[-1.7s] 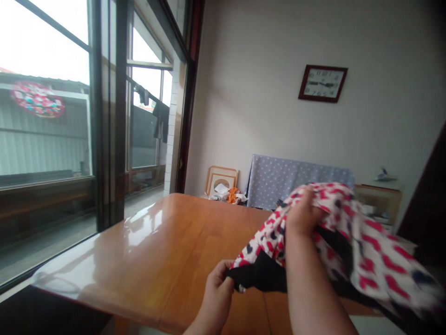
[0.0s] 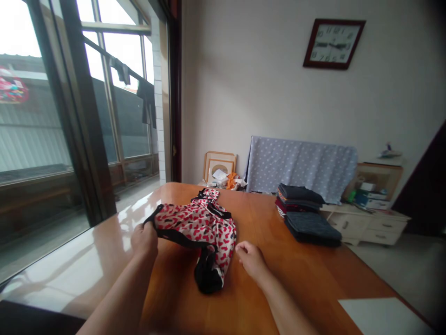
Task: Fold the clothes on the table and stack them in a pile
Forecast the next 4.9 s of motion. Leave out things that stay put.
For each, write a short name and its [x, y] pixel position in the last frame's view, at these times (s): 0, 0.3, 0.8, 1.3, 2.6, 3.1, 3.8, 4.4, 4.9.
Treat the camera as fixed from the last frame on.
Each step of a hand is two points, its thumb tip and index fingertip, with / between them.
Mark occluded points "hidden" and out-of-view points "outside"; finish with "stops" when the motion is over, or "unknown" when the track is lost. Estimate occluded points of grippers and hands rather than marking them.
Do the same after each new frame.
heart-patterned shirt with black trim: [203, 226] [193, 233] [203, 236] [203, 229] [220, 151] [212, 228] [212, 244] [213, 249] [214, 253]
left hand: [155, 222]/[158, 225] [140, 235]/[142, 237] [147, 239]/[145, 240] [148, 233]/[145, 231] unknown
right hand: [236, 247]/[236, 253] [221, 260]/[226, 261] [267, 258]/[271, 268] [271, 255]/[272, 258] [336, 149]/[340, 151] [278, 251]/[278, 250] [297, 284]/[289, 278] [291, 299]/[287, 281] [313, 304]/[309, 300]

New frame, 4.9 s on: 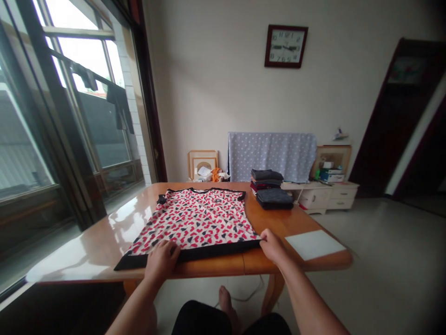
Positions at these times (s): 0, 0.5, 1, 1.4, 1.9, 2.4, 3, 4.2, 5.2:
left hand: [180, 247]/[177, 251] [204, 250]/[204, 248] [218, 244]/[220, 245] [218, 244]/[221, 245] [220, 246]/[222, 250] [221, 254]/[223, 252] [160, 252]/[158, 248] [167, 249]/[162, 247] [204, 214]/[202, 212]
right hand: [266, 241]/[264, 240] [249, 246]/[251, 240] [237, 247]/[244, 236] [243, 241]/[242, 234] [251, 243]/[251, 241] [264, 254]/[259, 251] [255, 247]/[255, 247] [257, 247]/[257, 246] [240, 197]/[240, 199]

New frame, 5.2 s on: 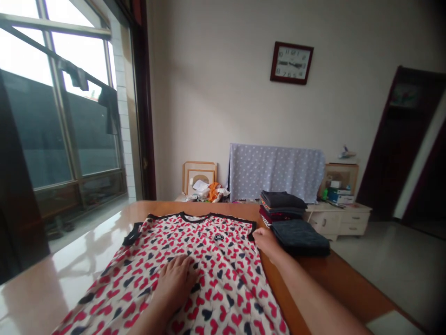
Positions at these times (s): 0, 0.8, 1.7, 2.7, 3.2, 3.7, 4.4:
heart-patterned shirt with black trim: [190, 270] [188, 268] [186, 279] [186, 280] [161, 281] [157, 286] [150, 299]
left hand: [196, 269]/[193, 261] [198, 270]/[194, 259] [216, 278]/[218, 264] [287, 322]/[280, 324] outside/[192, 324] outside outside
right hand: [252, 235]/[253, 239] [238, 228]/[239, 223] [265, 227]/[264, 231] unknown

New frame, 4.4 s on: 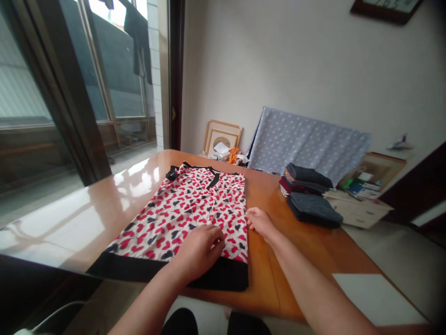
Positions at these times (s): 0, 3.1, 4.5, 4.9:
right hand: [247, 214]/[246, 214] [222, 172]/[220, 170] [238, 179]/[238, 178] [235, 178]/[235, 175]

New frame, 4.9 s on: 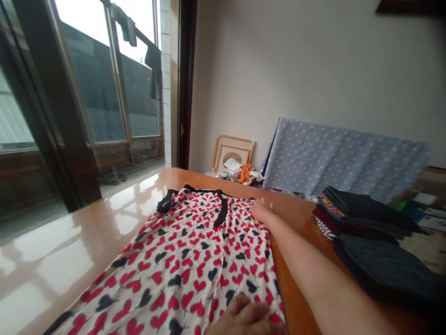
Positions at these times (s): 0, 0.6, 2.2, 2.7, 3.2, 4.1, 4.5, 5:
heart-patterned shirt with black trim: [199, 256] [193, 261] [213, 253] [217, 265] [224, 281] outside outside outside
right hand: [250, 206]/[250, 201] [220, 223]/[223, 213] [234, 211]/[230, 206] unknown

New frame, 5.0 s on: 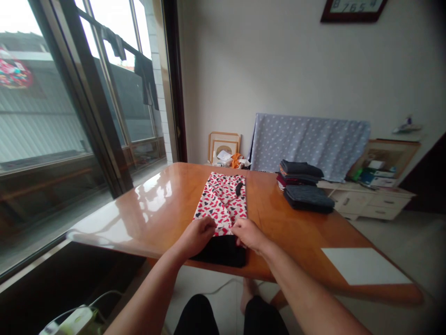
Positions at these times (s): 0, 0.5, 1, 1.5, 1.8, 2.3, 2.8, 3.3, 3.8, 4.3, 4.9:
heart-patterned shirt with black trim: [222, 210] [223, 211] [222, 209] [223, 208] [224, 208] [224, 210] [223, 210] [224, 209] [224, 212] [224, 213] [198, 206]
left hand: [215, 230]/[215, 233] [219, 233]/[214, 239] [222, 235]/[218, 239] [223, 236]/[218, 239] [224, 239]/[220, 240] [223, 234]/[222, 237] [212, 237]/[212, 242] [217, 240]/[217, 243] [201, 233]/[191, 233] [202, 238]/[198, 238] [167, 217]/[159, 212]
right hand: [233, 231]/[234, 234] [239, 233]/[242, 238] [236, 193]/[237, 195] [239, 184]/[240, 185] [243, 186]/[245, 186] [249, 191]/[249, 190] [235, 237]/[235, 239] [240, 238]/[238, 238] [244, 232]/[242, 235] [243, 232]/[242, 235] [250, 197]/[249, 200]

